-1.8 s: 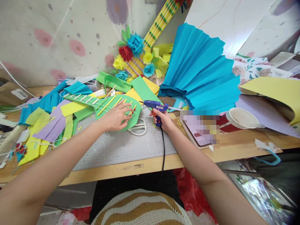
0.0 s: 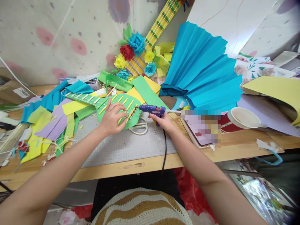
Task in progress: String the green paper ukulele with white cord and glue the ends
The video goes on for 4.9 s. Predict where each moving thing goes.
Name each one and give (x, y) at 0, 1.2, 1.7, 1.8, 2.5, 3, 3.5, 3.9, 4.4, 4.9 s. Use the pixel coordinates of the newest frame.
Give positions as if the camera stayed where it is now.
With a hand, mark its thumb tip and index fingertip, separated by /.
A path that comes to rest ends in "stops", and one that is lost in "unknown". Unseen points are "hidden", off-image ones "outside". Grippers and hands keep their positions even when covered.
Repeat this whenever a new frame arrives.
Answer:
blue hot glue gun: (154, 111) (147, 118) stops
left hand: (126, 120)/(127, 119) (123, 121)/(130, 120) (122, 121)/(128, 119) (122, 121)/(128, 119) (121, 120)/(127, 119) (121, 121)/(127, 119) (127, 125)/(129, 119) (127, 130)/(130, 120) stops
right hand: (150, 113)/(151, 115) (144, 123)/(143, 121) (143, 123)/(143, 121) (143, 123)/(143, 121) (143, 123)/(144, 121) (143, 123)/(146, 123) (144, 122)/(145, 121) (143, 123)/(144, 121) (143, 124)/(146, 123) (144, 123)/(147, 123)

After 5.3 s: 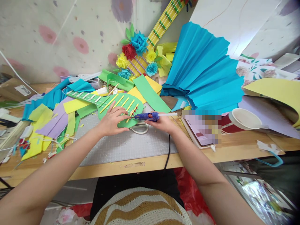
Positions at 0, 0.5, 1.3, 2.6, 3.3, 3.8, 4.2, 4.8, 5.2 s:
left hand: (128, 128)/(131, 120) (129, 129)/(131, 120) (130, 125)/(131, 114) (132, 129)/(134, 114) stops

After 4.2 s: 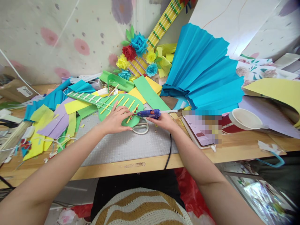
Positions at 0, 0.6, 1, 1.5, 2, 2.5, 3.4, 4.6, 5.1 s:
green paper ukulele: (114, 106) (115, 105) (114, 106) (115, 105) (115, 106) (114, 106) (111, 107) (87, 97) (95, 103)
blue hot glue gun: (150, 114) (150, 114) (150, 114) (149, 115) (150, 114) (151, 113) (160, 107) stops
left hand: (132, 130)/(135, 115) (132, 130)/(134, 115) (132, 130)/(134, 114) (132, 130)/(135, 115) (132, 130)/(135, 115) (132, 130)/(135, 115) (96, 117)/(96, 118) (100, 115)/(99, 113) (116, 112)/(111, 110)
right hand: (146, 118)/(147, 117) (147, 119)/(147, 117) (146, 119)/(147, 117) (146, 119)/(148, 118) (146, 119)/(148, 117) (147, 117)/(148, 116) (155, 109)/(158, 109) (155, 110)/(160, 112) (155, 112)/(159, 112)

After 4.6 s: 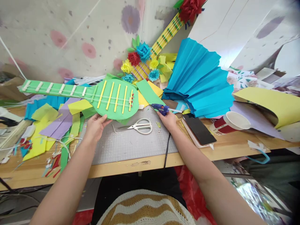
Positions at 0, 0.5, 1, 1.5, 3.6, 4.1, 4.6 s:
green paper ukulele: (96, 96) (102, 103) (112, 103) (116, 101) (81, 79) (91, 101) (88, 114)
left hand: (108, 114)/(107, 112) (122, 112)/(118, 109) (133, 108)/(129, 106) (139, 103)/(134, 99) unknown
right hand: (158, 112)/(162, 114) (157, 114)/(161, 114) (158, 114)/(161, 114) (158, 113)/(161, 114) (128, 121)/(125, 116) (132, 112)/(131, 115) (135, 103)/(133, 104)

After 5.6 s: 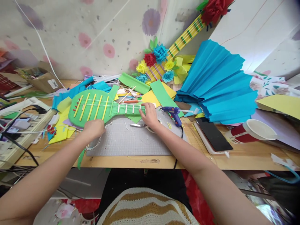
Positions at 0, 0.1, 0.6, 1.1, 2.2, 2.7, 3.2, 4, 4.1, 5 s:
white cord: (95, 141) (96, 141) (128, 119) (137, 106) (136, 112) (119, 112) (116, 120) (68, 112) (71, 112) (73, 104)
left hand: (105, 130)/(101, 128) (105, 130)/(103, 128) (133, 100)/(131, 102) (136, 99)/(137, 100) (117, 104)/(113, 104) (75, 101)/(71, 101) (76, 105)/(66, 106) (67, 110)/(65, 108) (69, 112)/(66, 109) (69, 108)/(71, 109)
right hand: (140, 109)/(140, 106) (140, 110)/(140, 107) (130, 114)/(129, 108) (129, 108)/(133, 109) (148, 116)/(151, 119) (153, 120)/(157, 125) (163, 126)/(167, 131) (78, 116)/(82, 119) (86, 114)/(89, 118) (90, 109)/(90, 111)

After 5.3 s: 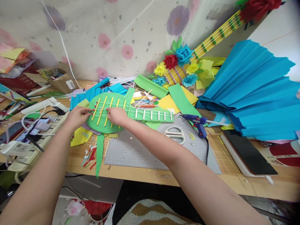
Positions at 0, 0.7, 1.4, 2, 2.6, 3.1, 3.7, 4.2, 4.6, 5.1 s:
white cord: (99, 110) (109, 112) (115, 114) (129, 115) (141, 117) (149, 117) (156, 118) (162, 118) (169, 120) (170, 121)
left hand: (90, 114)/(92, 112) (100, 112)/(96, 113) (100, 111)/(94, 112) (115, 130)/(112, 131) (124, 111)/(123, 111) (141, 117)/(135, 118) (154, 116)/(150, 120) (161, 116)/(157, 119) (164, 115)/(159, 118) (165, 122)/(165, 122)
right hand: (109, 113)/(107, 112) (120, 113)/(118, 112) (130, 113)/(130, 115) (140, 114)/(141, 117) (157, 117)/(159, 122) (160, 117)/(160, 124) (160, 115)/(161, 124) (164, 117)/(165, 121) (177, 120)/(175, 123) (175, 119)/(176, 125)

